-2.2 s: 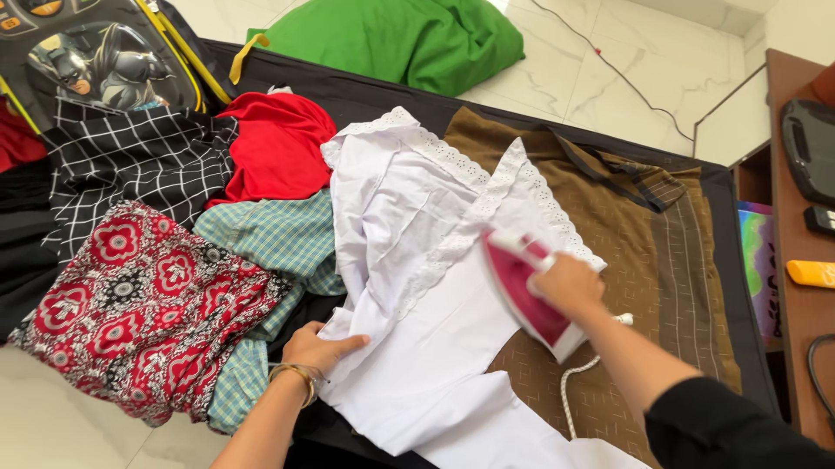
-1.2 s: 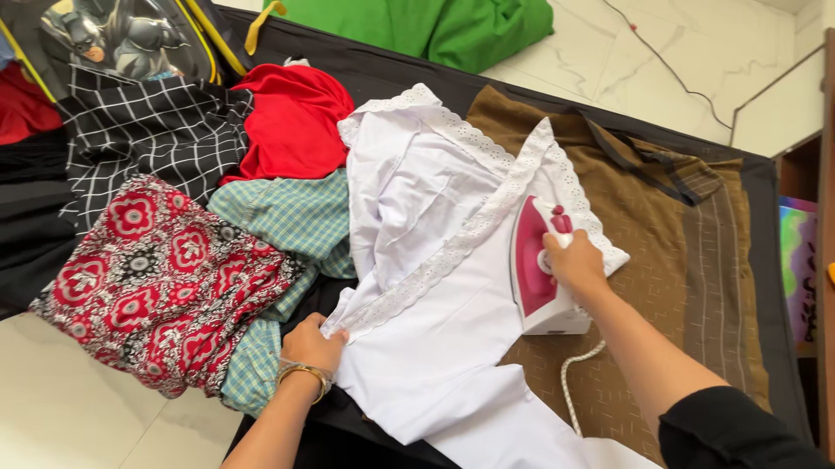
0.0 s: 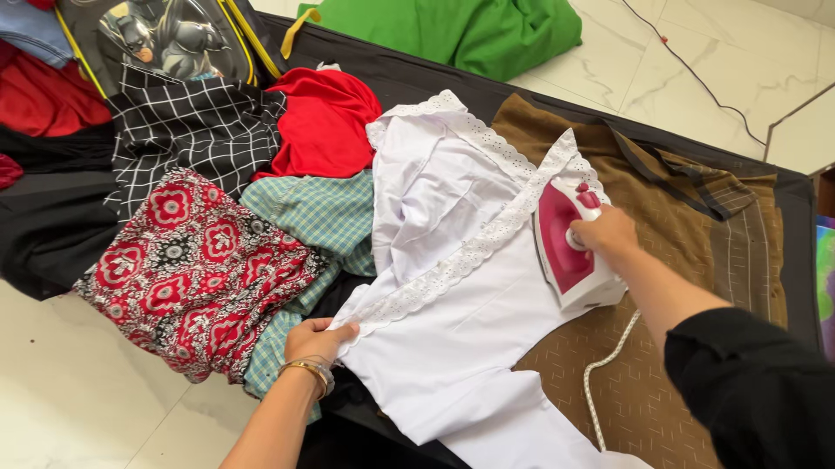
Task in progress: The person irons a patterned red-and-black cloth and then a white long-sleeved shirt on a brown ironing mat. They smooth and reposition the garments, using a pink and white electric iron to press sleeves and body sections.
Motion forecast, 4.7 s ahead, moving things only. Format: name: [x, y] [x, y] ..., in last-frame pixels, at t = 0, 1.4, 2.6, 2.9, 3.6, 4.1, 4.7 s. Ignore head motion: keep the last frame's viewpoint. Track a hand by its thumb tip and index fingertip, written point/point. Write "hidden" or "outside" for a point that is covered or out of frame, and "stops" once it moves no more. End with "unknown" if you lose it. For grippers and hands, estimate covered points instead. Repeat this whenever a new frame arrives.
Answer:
pink and white electric iron: [574, 245] [499, 337] [641, 355] [691, 378] [734, 416] stops
white lace-trimmed long-sleeved shirt: [463, 267] [458, 262] [470, 261] [464, 264] [485, 271] [500, 273] [513, 275]
left hand: [356, 328]/[340, 326] [343, 351]/[335, 351] [363, 308]/[344, 323] [385, 303]/[372, 293] [423, 353]/[426, 345] [408, 365]/[405, 359] [416, 352]/[402, 347]
right hand: [577, 229]/[587, 223] [524, 319]/[506, 298] [641, 337]/[647, 335] [688, 355]/[733, 341] [408, 229]/[396, 209] [553, 288]/[584, 274] [489, 294]/[490, 279]

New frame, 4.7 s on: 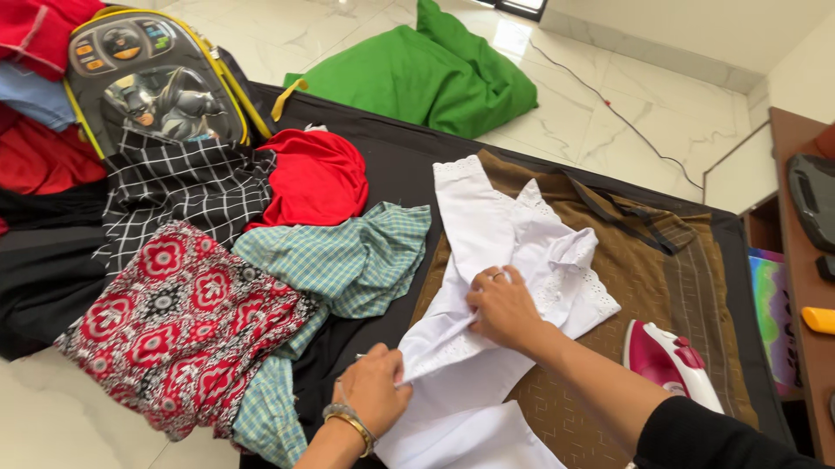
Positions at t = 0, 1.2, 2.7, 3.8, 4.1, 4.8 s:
white lace-trimmed long-sleeved shirt: [496, 306] [446, 242] [391, 317] [390, 322] [477, 304] [501, 366]
left hand: [407, 385]/[394, 381] [285, 166]/[309, 162] [242, 324]/[263, 327] [243, 319]/[273, 305] [319, 338]/[346, 336] [379, 338]/[362, 334]
right hand: [475, 326]/[474, 312] [677, 219]/[666, 221] [509, 330]/[514, 351] [493, 269]/[483, 268] [639, 263]/[649, 243] [612, 279]/[611, 265]

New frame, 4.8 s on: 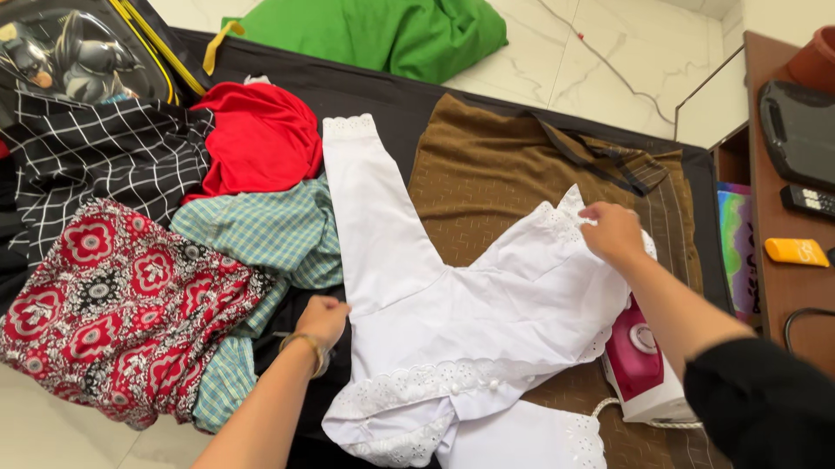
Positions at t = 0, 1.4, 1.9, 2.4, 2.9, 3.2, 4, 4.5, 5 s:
white lace-trimmed long-sleeved shirt: [476, 326] [474, 307] [434, 264] [445, 264] [448, 261] [447, 264] [441, 264] [449, 263] [446, 274]
left hand: [349, 307]/[332, 305] [321, 269]/[323, 270] [311, 290]/[265, 289] [345, 335]/[312, 323] [291, 294]/[321, 297] [372, 350]/[373, 349] [385, 340]/[370, 313] [376, 292]/[370, 314] [379, 385]/[366, 383]
right hand: [588, 228]/[587, 214] [581, 183]/[596, 190] [581, 185]/[579, 184] [542, 292]/[551, 283] [583, 308]/[593, 287] [509, 326]/[499, 317] [444, 343]/[457, 342] [470, 417]/[457, 392] [546, 308]/[585, 300]

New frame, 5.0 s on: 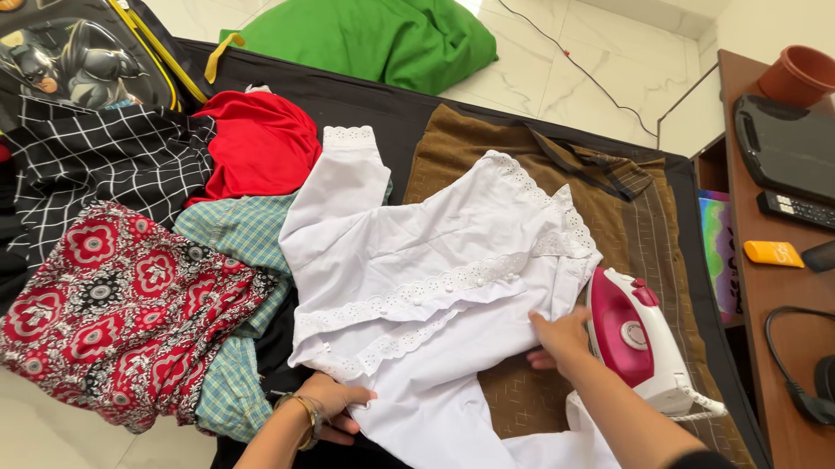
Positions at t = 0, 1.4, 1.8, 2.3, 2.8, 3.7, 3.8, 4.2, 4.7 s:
white lace-trimmed long-sleeved shirt: [437, 287] [439, 298] [446, 294] [436, 298] [431, 295] [428, 300] [431, 303] stops
left hand: [372, 396]/[359, 396] [402, 339]/[394, 312] [391, 305]/[384, 298] [390, 332]/[387, 322] [384, 337]/[383, 327] [388, 342]/[381, 332] [390, 341]/[383, 333] [398, 344]/[382, 337] [310, 255]/[275, 248]
right hand: [534, 319]/[571, 311] [540, 210]/[565, 190] [566, 186]/[595, 178] [501, 249]/[516, 261] [543, 330]/[575, 345] [519, 225]/[510, 242] [507, 226]/[514, 232] [563, 240]/[614, 243] [497, 182]/[507, 173]

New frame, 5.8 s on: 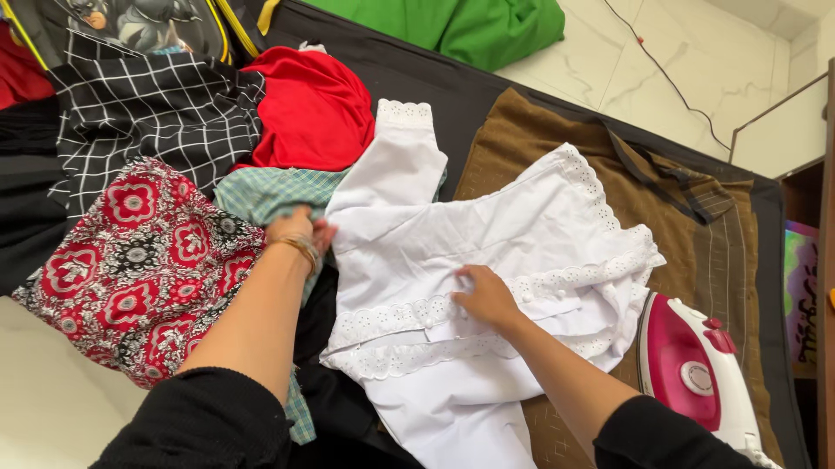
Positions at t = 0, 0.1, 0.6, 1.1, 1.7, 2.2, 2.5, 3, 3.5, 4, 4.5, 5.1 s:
pink and white electric iron: [698, 378] [698, 378] [698, 378] [698, 378] [698, 378] [698, 378] [698, 378] [750, 379] [547, 280] [491, 254] [453, 258] [408, 269]
white lace-trimmed long-sleeved shirt: [476, 293] [476, 293] [476, 293] [476, 293] [476, 293] [476, 293] [476, 293] [476, 293] [469, 300] [465, 292] [467, 294] [459, 297]
green plaid garment: [271, 195] [271, 192] [295, 173] [267, 164] [198, 133] stops
left hand: [308, 207]/[306, 212] [296, 186]/[291, 190] [259, 130]/[263, 136] [315, 181]/[321, 190] [333, 219]/[301, 203] [396, 321]/[389, 280] [432, 344]/[432, 320] [400, 305]/[368, 267] [356, 288]/[341, 294] [349, 278]/[337, 285] [332, 268]/[326, 275] [349, 294]/[335, 297]
right hand: [455, 295]/[460, 272] [459, 295]/[461, 278] [464, 300]/[461, 288] [461, 294]/[457, 283] [465, 299]/[461, 283] [516, 297]/[514, 270] [625, 319]/[636, 295] [704, 343]/[720, 352] [522, 259]/[518, 233] [517, 223]/[513, 201] [486, 232]/[471, 213] [456, 234]/[449, 220]

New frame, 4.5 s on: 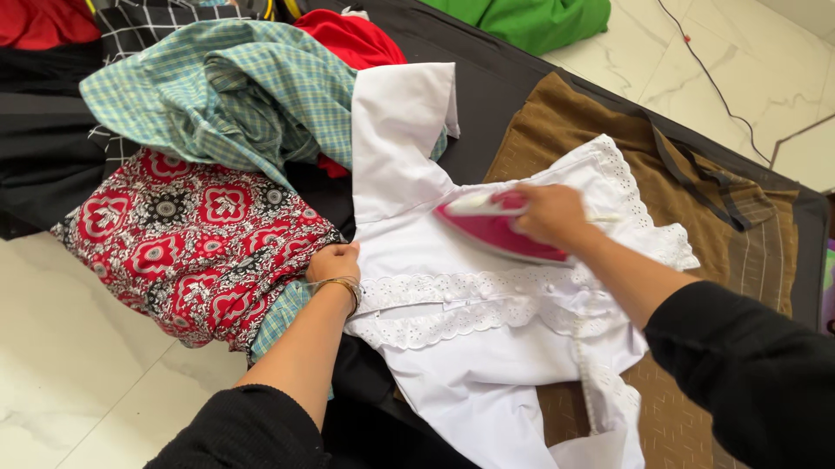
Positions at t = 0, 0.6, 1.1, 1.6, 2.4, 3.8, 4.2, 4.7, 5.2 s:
pink and white electric iron: [509, 225] [473, 233] [442, 241] [457, 232] [431, 240] [453, 245] [492, 218] [500, 224] [506, 254]
left hand: [357, 245]/[351, 252] [373, 272]/[359, 274] [373, 274]/[362, 279] [370, 299]/[346, 304] [362, 301]/[355, 305] [364, 300]/[349, 306] [362, 290]/[350, 290] [373, 284]/[355, 285] [369, 286]/[350, 284]
right hand: [517, 222]/[503, 201] [487, 221]/[480, 207] [458, 225]/[449, 213] [469, 223]/[465, 207] [449, 221]/[443, 215] [466, 234]/[462, 224] [504, 209]/[486, 190] [514, 211]/[506, 198] [521, 240]/[513, 232]

